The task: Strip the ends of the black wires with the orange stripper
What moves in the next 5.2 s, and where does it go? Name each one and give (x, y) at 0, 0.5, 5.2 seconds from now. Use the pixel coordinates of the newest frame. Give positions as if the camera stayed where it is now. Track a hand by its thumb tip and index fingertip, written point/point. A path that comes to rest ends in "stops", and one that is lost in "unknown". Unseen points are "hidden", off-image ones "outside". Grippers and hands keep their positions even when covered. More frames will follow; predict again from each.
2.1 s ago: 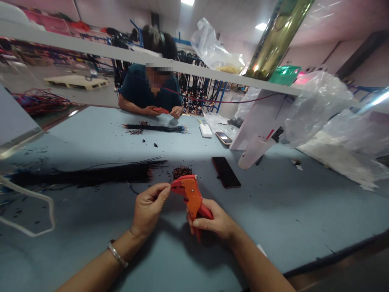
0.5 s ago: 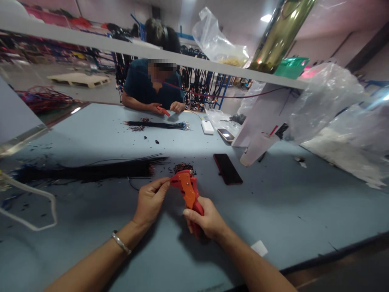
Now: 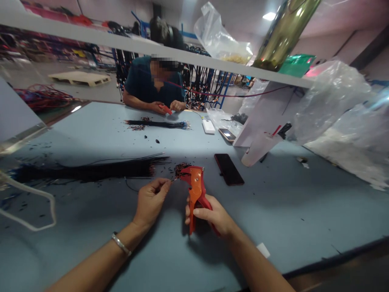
orange and red wire stripper: (196, 193) (208, 181) (190, 211)
single thin black wire: (150, 189) (144, 188) (141, 189)
left hand: (171, 183)/(172, 185) (164, 180)/(164, 183) (162, 180)/(163, 184)
right hand: (193, 212)/(190, 203) (201, 201)/(201, 192) unknown

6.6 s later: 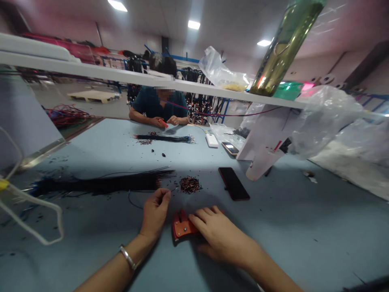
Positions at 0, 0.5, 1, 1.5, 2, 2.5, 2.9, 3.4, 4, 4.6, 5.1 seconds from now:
orange and red wire stripper: (193, 226) (196, 227) (223, 197) (204, 213) (203, 212) (204, 209) (189, 216) (191, 213) (189, 209) stops
single thin black wire: (151, 203) (150, 202) (150, 203) (154, 202) (154, 202) (155, 204) (159, 210) (164, 208) stops
left hand: (171, 192)/(171, 198) (170, 193)/(170, 198) (170, 193)/(170, 198) (174, 194)/(174, 198) (176, 196)/(175, 202) (178, 197)/(177, 203) (184, 204)/(182, 206) (188, 210)/(188, 208) (186, 207)/(186, 209) (186, 205)/(186, 208) (187, 205)/(187, 206)
right hand: (199, 245)/(188, 219) (203, 235)/(202, 226) (226, 206)/(212, 197) (208, 230)/(193, 212) (205, 238)/(197, 223) (207, 234)/(197, 218) (202, 241)/(191, 207) (202, 231)/(195, 203) (198, 221)/(195, 209) (198, 219)/(195, 210) (195, 218)/(195, 210)

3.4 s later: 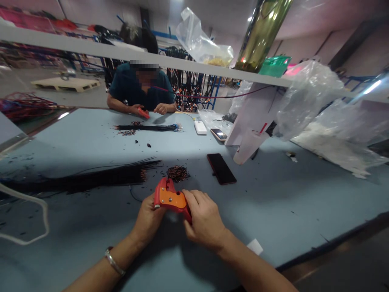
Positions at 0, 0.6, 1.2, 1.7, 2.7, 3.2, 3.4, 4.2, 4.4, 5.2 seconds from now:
orange and red wire stripper: (177, 202) (175, 198) (175, 197) (175, 197) (188, 181) (203, 183) (203, 183) (194, 194) stops
single thin black wire: (148, 201) (147, 200) (145, 200) (145, 200) (143, 199) (138, 201) (141, 198) (137, 198) stops
left hand: (173, 200)/(174, 198) (171, 197)/(172, 199) (171, 196)/(173, 198) (172, 195)/(173, 196) (168, 189)/(168, 191) (167, 191)/(167, 194) (169, 190)/(170, 193) (160, 187)/(161, 192) (162, 187)/(163, 191) (162, 188)/(165, 189)
right hand: (189, 218)/(181, 192) (185, 209)/(181, 198) (185, 207)/(182, 198) (183, 206)/(182, 199) (189, 193)/(189, 191) (200, 195)/(198, 192) (199, 195)/(198, 192) (195, 202)/(186, 200) (195, 207)/(186, 205) (194, 210)/(192, 207)

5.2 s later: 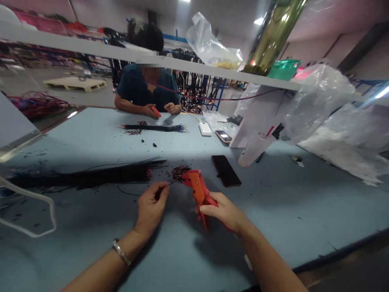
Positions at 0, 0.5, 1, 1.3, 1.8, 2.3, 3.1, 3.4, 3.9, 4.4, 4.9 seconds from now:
orange and red wire stripper: (200, 194) (187, 216) (192, 218) stops
single thin black wire: (145, 194) (150, 194) (160, 203) (164, 206) (185, 198) (188, 190) (191, 194) stops
left hand: (168, 187)/(170, 188) (172, 189)/(174, 190) (182, 200)/(185, 202) (185, 204)/(187, 207) (180, 198)/(183, 201) (175, 191)/(177, 193) (130, 187)/(132, 189) (133, 177)/(133, 179) (133, 221)/(130, 221) (125, 219)/(124, 225) (109, 243)/(111, 246)
right hand: (199, 209)/(197, 207) (193, 225)/(190, 207) (193, 205)/(191, 199) (191, 204)/(190, 209) (203, 199)/(205, 202) (216, 191)/(217, 194) (226, 191)/(225, 191) (225, 192)/(223, 191) (227, 192)/(226, 191) (225, 192)/(225, 192) (224, 193)/(224, 193)

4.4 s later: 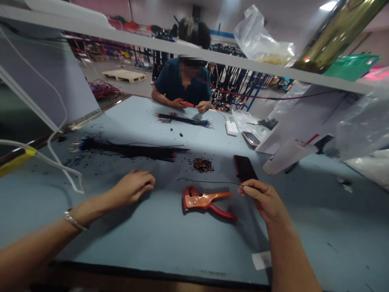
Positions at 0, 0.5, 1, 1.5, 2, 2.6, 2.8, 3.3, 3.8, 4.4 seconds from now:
single thin black wire: (209, 182) (210, 183) (208, 183) (213, 184) (202, 194) (198, 187) (190, 197) stops
left hand: (152, 186)/(149, 191) (139, 200)/(139, 203) (143, 197)/(140, 204) (169, 173)/(167, 176) (182, 157)/(188, 158) (174, 187)/(177, 190) (170, 184)/(172, 186) (184, 168)/(186, 166) (182, 170)/(187, 168) (181, 165)/(192, 165)
right hand: (243, 188)/(242, 188) (242, 189)/(242, 189) (239, 189)/(240, 190) (249, 189)/(247, 190) (243, 194)/(240, 196) (226, 190)/(225, 194) (217, 197)/(217, 203) (218, 197)/(216, 200) stops

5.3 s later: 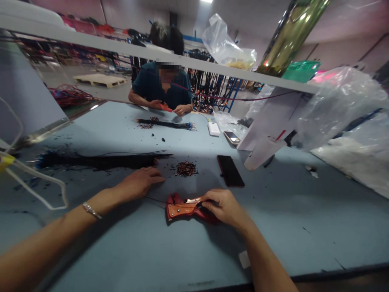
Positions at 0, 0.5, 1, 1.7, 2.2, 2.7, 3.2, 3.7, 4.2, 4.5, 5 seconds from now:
orange and red wire stripper: (190, 208) (190, 208) (190, 208) (190, 208) (188, 207) (189, 207) (209, 187) (194, 196) (192, 201) stops
single thin black wire: (173, 204) (174, 203) (175, 202) (157, 194) (137, 189) (136, 189) (135, 190) (146, 185) (148, 187) stops
left hand: (149, 181)/(164, 180) (158, 177)/(170, 177) (169, 179)/(177, 178) (181, 199)/(184, 202) (167, 180)/(169, 182) (166, 180)/(169, 182) (163, 176)/(165, 179) (168, 180)/(170, 182) (170, 186)/(173, 187) stops
right hand: (203, 202)/(198, 203) (203, 202)/(199, 204) (202, 201)/(200, 204) (193, 199)/(193, 205) (194, 222)/(189, 196) (196, 218)/(193, 199) (210, 199)/(199, 186) (193, 210)/(184, 198) (190, 218)/(183, 205) (191, 226)/(183, 205) (191, 222)/(184, 204)

